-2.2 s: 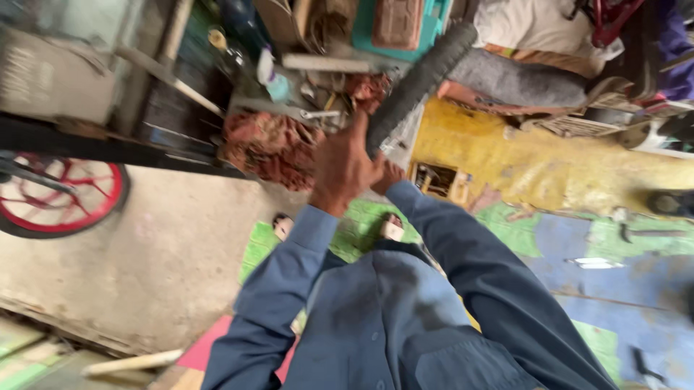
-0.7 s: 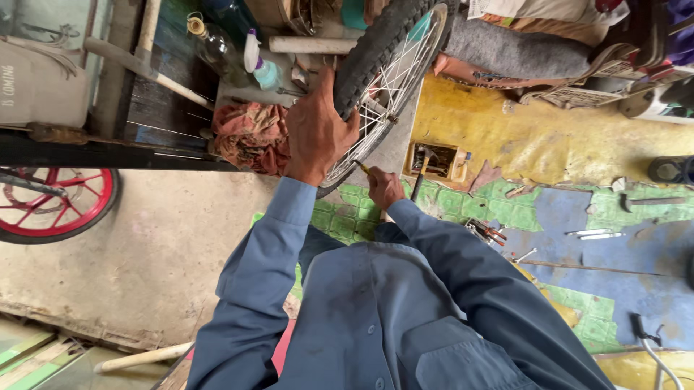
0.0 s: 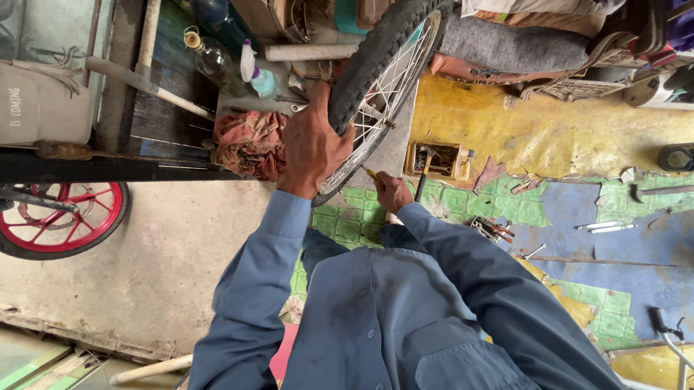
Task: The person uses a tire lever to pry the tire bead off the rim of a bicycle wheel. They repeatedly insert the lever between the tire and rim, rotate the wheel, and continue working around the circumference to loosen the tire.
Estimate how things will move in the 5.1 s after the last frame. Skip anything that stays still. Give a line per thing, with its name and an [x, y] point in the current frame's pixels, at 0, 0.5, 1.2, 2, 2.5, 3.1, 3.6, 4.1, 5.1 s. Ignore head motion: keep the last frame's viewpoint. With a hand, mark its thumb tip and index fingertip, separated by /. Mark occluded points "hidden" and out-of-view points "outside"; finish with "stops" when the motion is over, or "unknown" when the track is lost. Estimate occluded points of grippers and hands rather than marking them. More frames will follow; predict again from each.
spoked bicycle wheel with black tire: [377, 97] [410, 112] [377, 94] [367, 89] [362, 87] [370, 89] [386, 77] [397, 80] [396, 80]
small yellow tire lever tool: [371, 174] [370, 169] [370, 161] [366, 161] [373, 163] [377, 155] [377, 150] hidden hidden
left hand: [351, 121]/[331, 94] [385, 168]/[371, 133] [350, 117]/[324, 71] [331, 92]/[312, 64] [319, 84]/[299, 56] [334, 91]/[314, 58] [366, 111]/[344, 71] [382, 121]/[356, 70] [381, 117]/[355, 72]
right hand: [371, 175]/[372, 176] [365, 175]/[368, 166] [364, 154]/[363, 153] [367, 154]/[366, 155] [367, 158]/[366, 157] [370, 154]/[371, 153] [372, 152]/[364, 147] [374, 153]/[371, 152] [376, 153]/[380, 156]

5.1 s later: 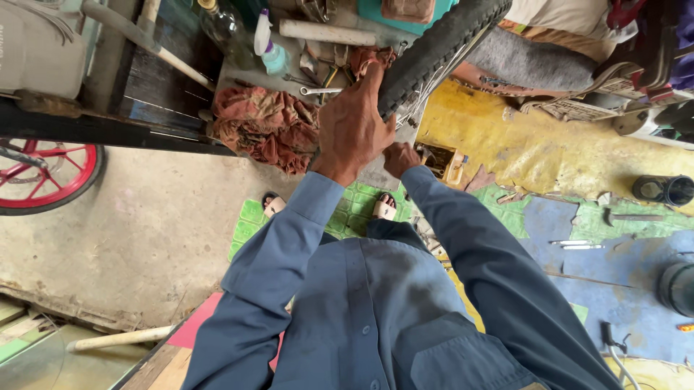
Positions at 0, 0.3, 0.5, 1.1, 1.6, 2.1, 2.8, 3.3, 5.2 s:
spoked bicycle wheel with black tire: [418, 78] [414, 81] [413, 80] [407, 79] [399, 82] [398, 84] [396, 88] [399, 83] [408, 109]
small yellow tire lever tool: hidden hidden hidden [379, 152] [375, 151] [372, 158] [366, 163] [359, 179] [460, 81]
left hand: [396, 114]/[377, 63] [394, 114]/[377, 63] [392, 113]/[374, 56] [385, 110]/[367, 58] [380, 101]/[363, 57] [379, 97]/[359, 52] [375, 97]/[355, 52] [373, 95]/[352, 49] outside
right hand: [378, 148]/[381, 152] [378, 150]/[381, 154] [373, 148]/[369, 143] [373, 147]/[372, 146] [376, 147]/[373, 145] [371, 156]/[370, 157] [363, 164]/[364, 167] [358, 181]/[361, 184] [432, 81]/[455, 50]

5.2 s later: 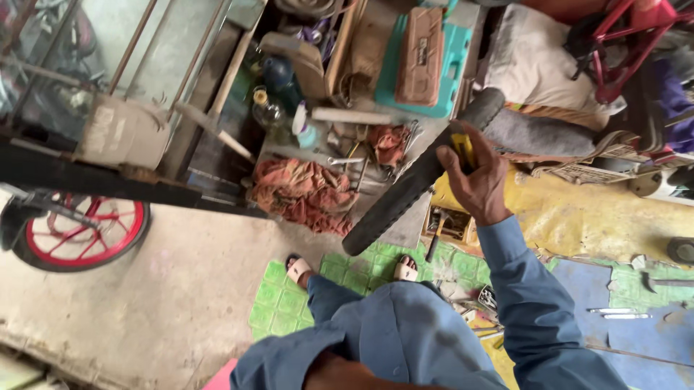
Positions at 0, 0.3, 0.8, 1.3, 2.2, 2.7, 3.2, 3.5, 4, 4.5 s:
spoked bicycle wheel with black tire: [421, 173] [421, 174] [423, 159] [433, 159] [420, 155] [415, 153] [415, 153] [418, 153] [421, 150] [427, 150]
small yellow tire lever tool: [464, 149] [463, 151] [453, 141] [437, 222] [381, 223] [384, 225] [377, 230] [383, 222] stops
left hand: outside outside [390, 217]/[372, 189] [405, 186]/[396, 148] [406, 152]/[392, 127] [401, 142]/[385, 113] [401, 143]/[386, 112] [405, 145]/[389, 121] [408, 150]/[394, 125] [418, 159]/[402, 133]
right hand: [441, 150]/[457, 126] [439, 150]/[458, 126] [433, 138]/[450, 115] [421, 228]/[421, 226] [378, 225]/[381, 230] [380, 228]/[382, 233] [378, 228]/[382, 234] [380, 221]/[381, 225] [380, 216]/[383, 219] [382, 219]/[387, 217]

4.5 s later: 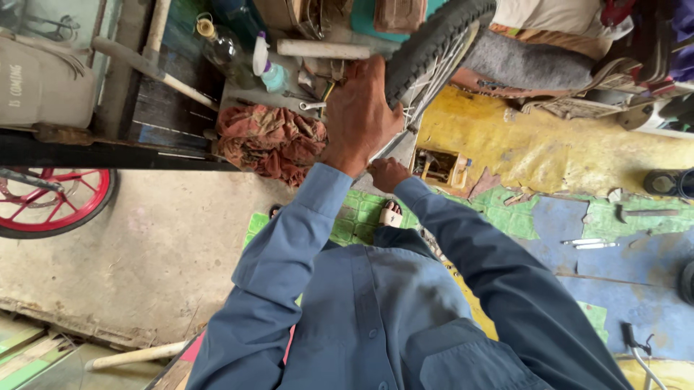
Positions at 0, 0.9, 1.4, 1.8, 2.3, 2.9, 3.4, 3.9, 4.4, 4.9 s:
small yellow tire lever tool: [369, 166] [371, 172] [372, 172] [364, 181] [365, 179] [362, 182] [366, 180] [369, 177] [361, 184] [357, 185]
right hand: [364, 167]/[369, 165] [365, 173]/[370, 174] [366, 172]/[369, 174] [365, 178]/[369, 181] [363, 183]/[366, 187] [365, 183]/[369, 184] [368, 183]/[372, 180] [369, 186]/[371, 181] [364, 189]/[367, 185] [360, 192]/[364, 191]

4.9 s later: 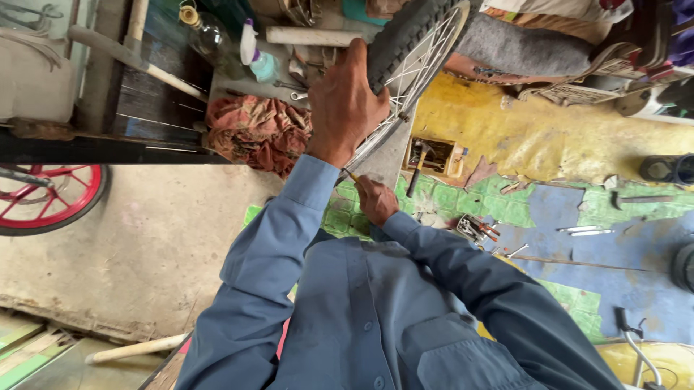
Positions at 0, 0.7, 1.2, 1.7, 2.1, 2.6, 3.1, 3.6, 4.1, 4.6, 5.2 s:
spoked bicycle wheel with black tire: [395, 82] [391, 84] [391, 87] [388, 89] [390, 90] [377, 86] [370, 83] [368, 83] [374, 83] [388, 86] [393, 83]
small yellow tire lever tool: [352, 177] [353, 179] [357, 178] [354, 177] [358, 170] [366, 163] [360, 169] [359, 165] [363, 162] [361, 163] [367, 157]
left hand: [385, 83]/[363, 50] [377, 84]/[358, 58] [377, 84]/[357, 55] [373, 84]/[351, 55] [377, 86]/[356, 59] [358, 65]/[335, 28] [346, 57]/[322, 15] [335, 57]/[311, 15] [351, 65]/[321, 24] [373, 88]/[350, 57] [382, 94]/[359, 56]
right hand: [355, 183]/[359, 182] [355, 189]/[354, 182] [358, 188]/[357, 180] [355, 183]/[355, 177] [362, 172]/[363, 168] [366, 166]/[367, 164] [362, 171]/[360, 163] [362, 164]/[360, 157] stops

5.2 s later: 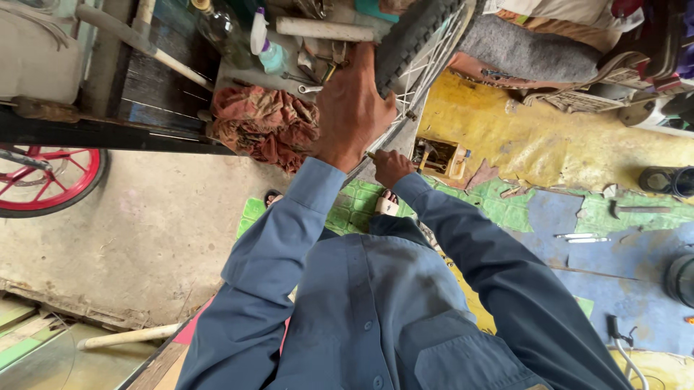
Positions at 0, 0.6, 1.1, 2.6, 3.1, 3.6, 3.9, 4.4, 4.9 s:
spoked bicycle wheel with black tire: [403, 80] [398, 80] [383, 84] [387, 83] [375, 82] [384, 84] [391, 84] [408, 80] [412, 82]
left hand: [392, 91]/[371, 51] [382, 79]/[363, 50] [355, 69]/[335, 35] [360, 72]/[339, 40] [342, 63]/[322, 30] [356, 74]/[335, 41] [376, 92]/[355, 57] [392, 107]/[371, 56] [400, 111]/[378, 63]
right hand: [370, 163]/[367, 154] [372, 166]/[372, 162] [377, 157]/[379, 159] [375, 155]/[374, 159] [371, 156]/[370, 160] [375, 152]/[373, 157] [371, 149]/[374, 152] [375, 151]/[377, 152] [380, 152]/[378, 150]

